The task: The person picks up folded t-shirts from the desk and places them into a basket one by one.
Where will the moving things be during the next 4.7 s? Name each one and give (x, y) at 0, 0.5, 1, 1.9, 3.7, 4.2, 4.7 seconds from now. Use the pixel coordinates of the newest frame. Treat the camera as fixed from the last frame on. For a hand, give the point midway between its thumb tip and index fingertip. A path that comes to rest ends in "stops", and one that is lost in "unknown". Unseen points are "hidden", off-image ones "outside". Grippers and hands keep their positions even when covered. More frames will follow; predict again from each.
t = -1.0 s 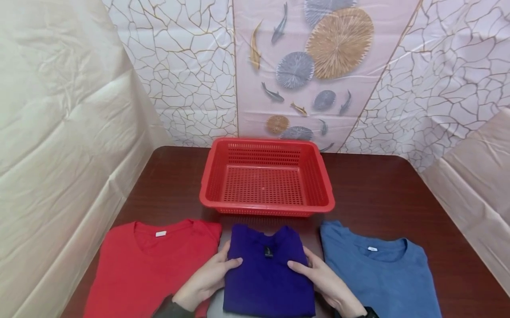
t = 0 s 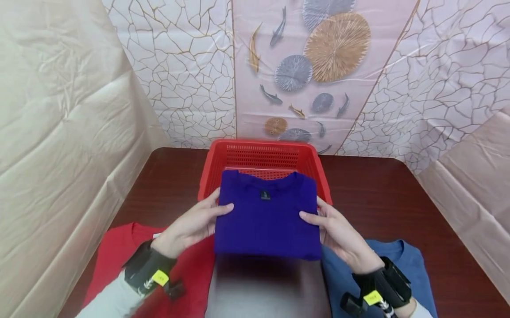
folded purple t-shirt: (267, 218) (266, 177) (265, 181) (263, 188) stops
folded red t-shirt: (124, 254) (124, 254) (124, 254) (124, 254) (149, 271) stops
left hand: (238, 194) (243, 160) (243, 166) (250, 197) (116, 251) (120, 251) (115, 251)
right hand: (306, 200) (304, 168) (299, 171) (286, 200) (204, 257) (189, 255) (199, 253)

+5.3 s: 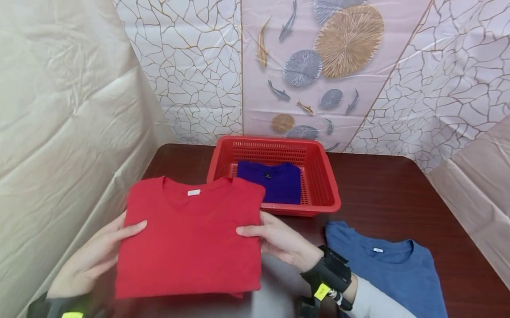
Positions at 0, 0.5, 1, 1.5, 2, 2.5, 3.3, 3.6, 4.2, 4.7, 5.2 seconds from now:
folded red t-shirt: (191, 238) (239, 198) (268, 171) (271, 177) stops
left hand: (152, 213) (208, 175) (238, 152) (247, 158) (247, 162) (258, 192) (295, 205) (320, 236) (326, 246) (340, 250) (345, 245)
right hand: (242, 221) (287, 188) (309, 163) (313, 168) (305, 176) (295, 198) (325, 216) (372, 249) unknown

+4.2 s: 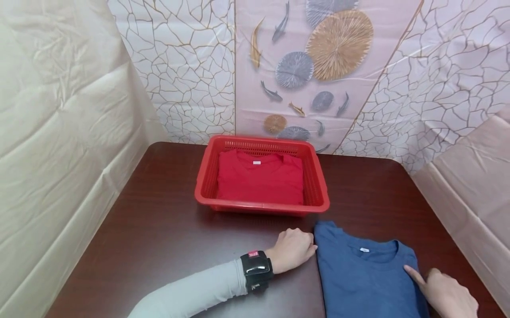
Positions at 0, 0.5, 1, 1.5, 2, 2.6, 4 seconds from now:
folded blue t-shirt: (370, 282) (373, 279) (369, 276) (375, 272) (357, 239) (316, 206) hidden
left hand: (315, 245) (329, 250) (333, 244) (342, 233) (317, 196) (277, 169) unknown

